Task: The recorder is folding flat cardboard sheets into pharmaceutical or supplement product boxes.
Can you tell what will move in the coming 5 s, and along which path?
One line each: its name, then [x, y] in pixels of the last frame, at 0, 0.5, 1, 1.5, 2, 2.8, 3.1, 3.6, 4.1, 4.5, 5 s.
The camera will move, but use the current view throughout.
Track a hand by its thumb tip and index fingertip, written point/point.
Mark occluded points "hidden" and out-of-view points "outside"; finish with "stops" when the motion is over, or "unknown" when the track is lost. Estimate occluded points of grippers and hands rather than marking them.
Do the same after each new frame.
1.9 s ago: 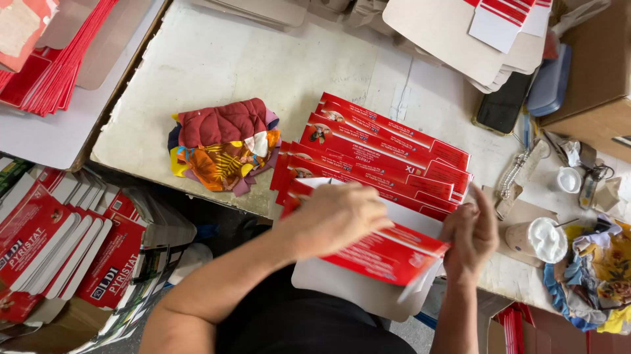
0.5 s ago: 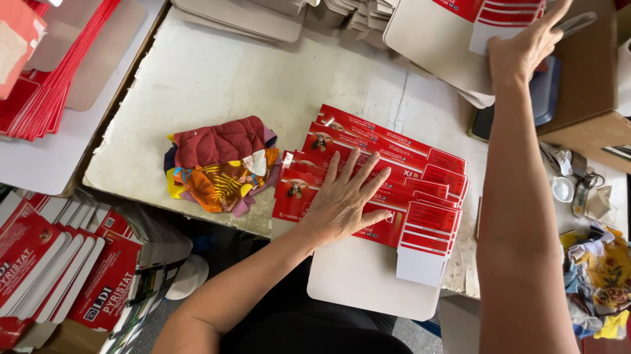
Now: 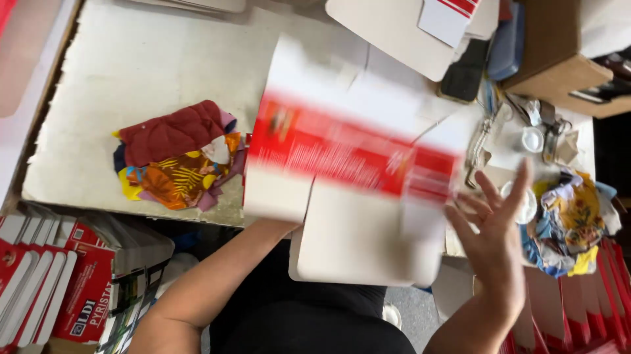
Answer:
red and white printed carton: [353, 162] [342, 201] [339, 205] [339, 208] [339, 206] [367, 211] [362, 208] [342, 202] [355, 205] [345, 205] [349, 201]
left hand: [347, 195]/[344, 159] [259, 150]/[295, 142] [258, 187]/[291, 146] [277, 160]/[295, 148] [277, 144]/[303, 145] [301, 167]/[297, 189] [301, 165]/[288, 183] [299, 171]/[296, 132] [330, 211]/[296, 149] stops
right hand: [455, 206]/[535, 160] [373, 175]/[421, 132] [417, 164]/[449, 134] [435, 169]/[464, 140] [425, 160]/[452, 134] [453, 183]/[480, 161] [453, 189]/[466, 158] [393, 192]/[441, 160] [447, 192]/[482, 164] [533, 226]/[531, 203] [451, 181]/[445, 172]

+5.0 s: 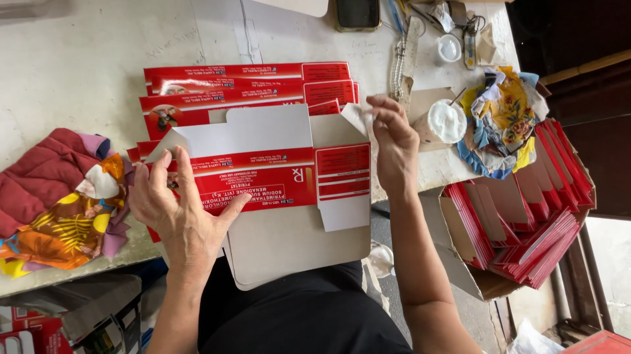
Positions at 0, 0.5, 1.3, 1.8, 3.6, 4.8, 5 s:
red and white printed carton: [270, 185] [268, 186] [257, 195] [263, 228] [250, 203] hidden hidden
red and white printed carton: hidden hidden hidden hidden outside [211, 218] [216, 217]
left hand: [251, 199]/[178, 153] [252, 196]/[189, 175] [258, 204]/[220, 163] [238, 166]/[248, 156] [272, 191]/[250, 137] [90, 182]/[142, 142] [114, 177]/[152, 135]
right hand: [370, 124]/[359, 118] [314, 131]/[295, 108] [315, 151]/[330, 105] [312, 187]/[328, 130] [272, 0]/outside [279, 159]/[303, 81] [304, 143]/[330, 78]

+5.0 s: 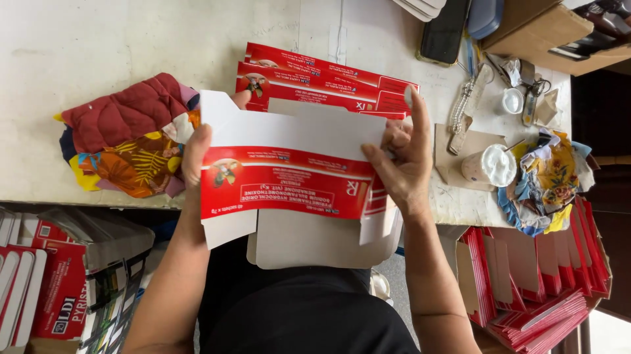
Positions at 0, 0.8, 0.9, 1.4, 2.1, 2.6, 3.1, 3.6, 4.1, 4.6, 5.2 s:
red and white printed carton: [298, 183] [299, 184] [298, 178] [315, 178] [316, 176] [316, 176] [315, 167] [308, 181] [313, 198] [314, 197] [341, 217]
left hand: [205, 129]/[240, 103] [213, 131]/[227, 142] [226, 140]/[214, 116] [284, 184]/[236, 121] [287, 179]/[247, 125] [287, 177]/[245, 142] [284, 175]/[246, 154] [295, 140]/[316, 104] [314, 139]/[320, 126] [329, 184]/[314, 168] [371, 217]/[360, 203]
right hand: [368, 146]/[411, 95] [370, 168]/[411, 124] [358, 168]/[400, 125] [369, 169]/[418, 123] [427, 143]/[414, 131] [426, 139]/[417, 136] [287, 144]/[249, 127] [390, 161]/[447, 128] [347, 225]/[381, 140] [358, 220]/[368, 132] [345, 173]/[341, 94]

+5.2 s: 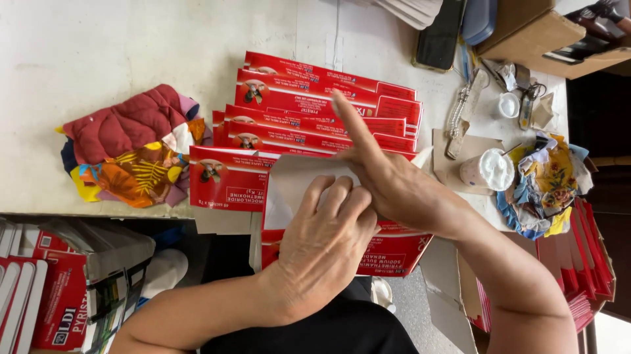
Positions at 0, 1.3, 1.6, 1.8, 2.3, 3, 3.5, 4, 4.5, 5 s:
red and white printed carton: [343, 221] [307, 181] [307, 181] [307, 181] hidden hidden hidden hidden hidden hidden
red and white printed carton: hidden outside outside [432, 7] [298, 169] [333, 186] [339, 219] [303, 182] [328, 183] [323, 184]
left hand: [373, 222]/[362, 208] [343, 191]/[342, 135] [342, 188]/[342, 133] [341, 188]/[341, 135] [332, 185]/[329, 141] [275, 150]/[282, 129] [260, 166]/[268, 174] [240, 145]/[224, 105] [300, 192]/[253, 128] [299, 191]/[254, 131]

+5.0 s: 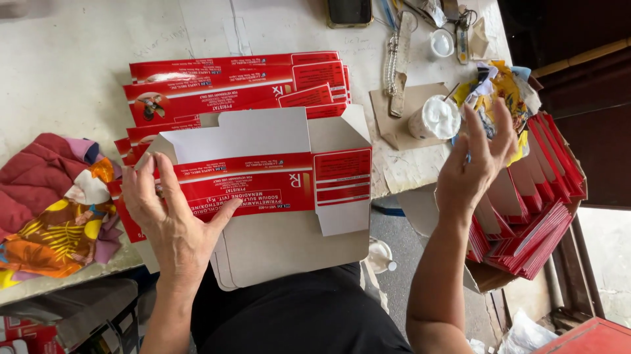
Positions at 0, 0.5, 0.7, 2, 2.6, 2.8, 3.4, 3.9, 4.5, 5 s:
red and white printed carton: [262, 189] [261, 189] [262, 187] [258, 205] [257, 235] [277, 231] [286, 230] [247, 200] hidden hidden
stack of folded red cartons: [237, 96] [237, 96] [237, 96] [237, 96] [237, 96] [237, 96] [237, 96] [236, 145] [249, 194] [254, 224]
left hand: [242, 203]/[160, 160] [241, 207]/[162, 162] [240, 206]/[161, 162] [251, 135]/[250, 90] [281, 247]/[262, 235] [300, 248]/[283, 254] [299, 225]/[286, 226] [232, 207]/[196, 144] [258, 211]/[208, 115] [245, 248]/[230, 204]
right hand: [464, 140]/[451, 113] [373, 125]/[361, 123] [374, 132]/[360, 129] [336, 153]/[410, 109] [300, 206]/[287, 113] [274, 171]/[228, 85] [355, 142]/[369, 76] [296, 128]/[296, 86] [247, 149]/[237, 70] [301, 228]/[249, 131]

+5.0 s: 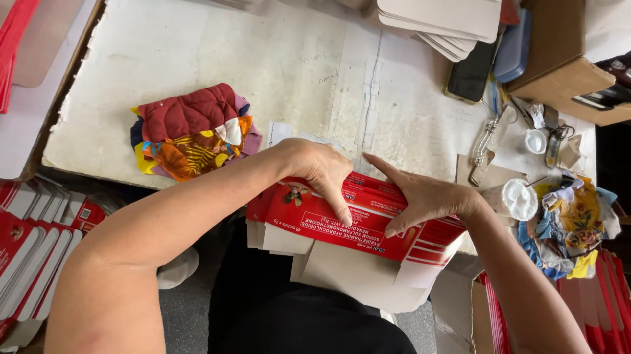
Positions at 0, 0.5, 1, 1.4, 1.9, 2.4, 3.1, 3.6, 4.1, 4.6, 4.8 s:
stack of folded red cartons: [355, 216] [365, 154] [431, 160] [416, 159] [357, 134] [381, 113] [394, 103] [389, 89] [412, 104] [393, 104] [383, 91]
left hand: [340, 231]/[327, 199] [360, 155]/[349, 110] [368, 166]/[352, 145] [349, 170]/[348, 126] [277, 157]/[250, 49] [353, 193]/[351, 36] [398, 171]/[457, 68] [386, 146]/[396, 59] [319, 126]/[310, 5] [301, 166]/[281, 21] [240, 127]/[240, 87]
right hand: [386, 238]/[369, 151] [428, 187]/[485, 56] [393, 125]/[396, 62] [417, 173]/[455, 80] [428, 184]/[493, 70] [437, 170]/[511, 71] [593, 153]/[561, 97] [454, 136]/[521, 49] [467, 170]/[548, 61] [443, 172]/[502, 69] [438, 156]/[503, 55]

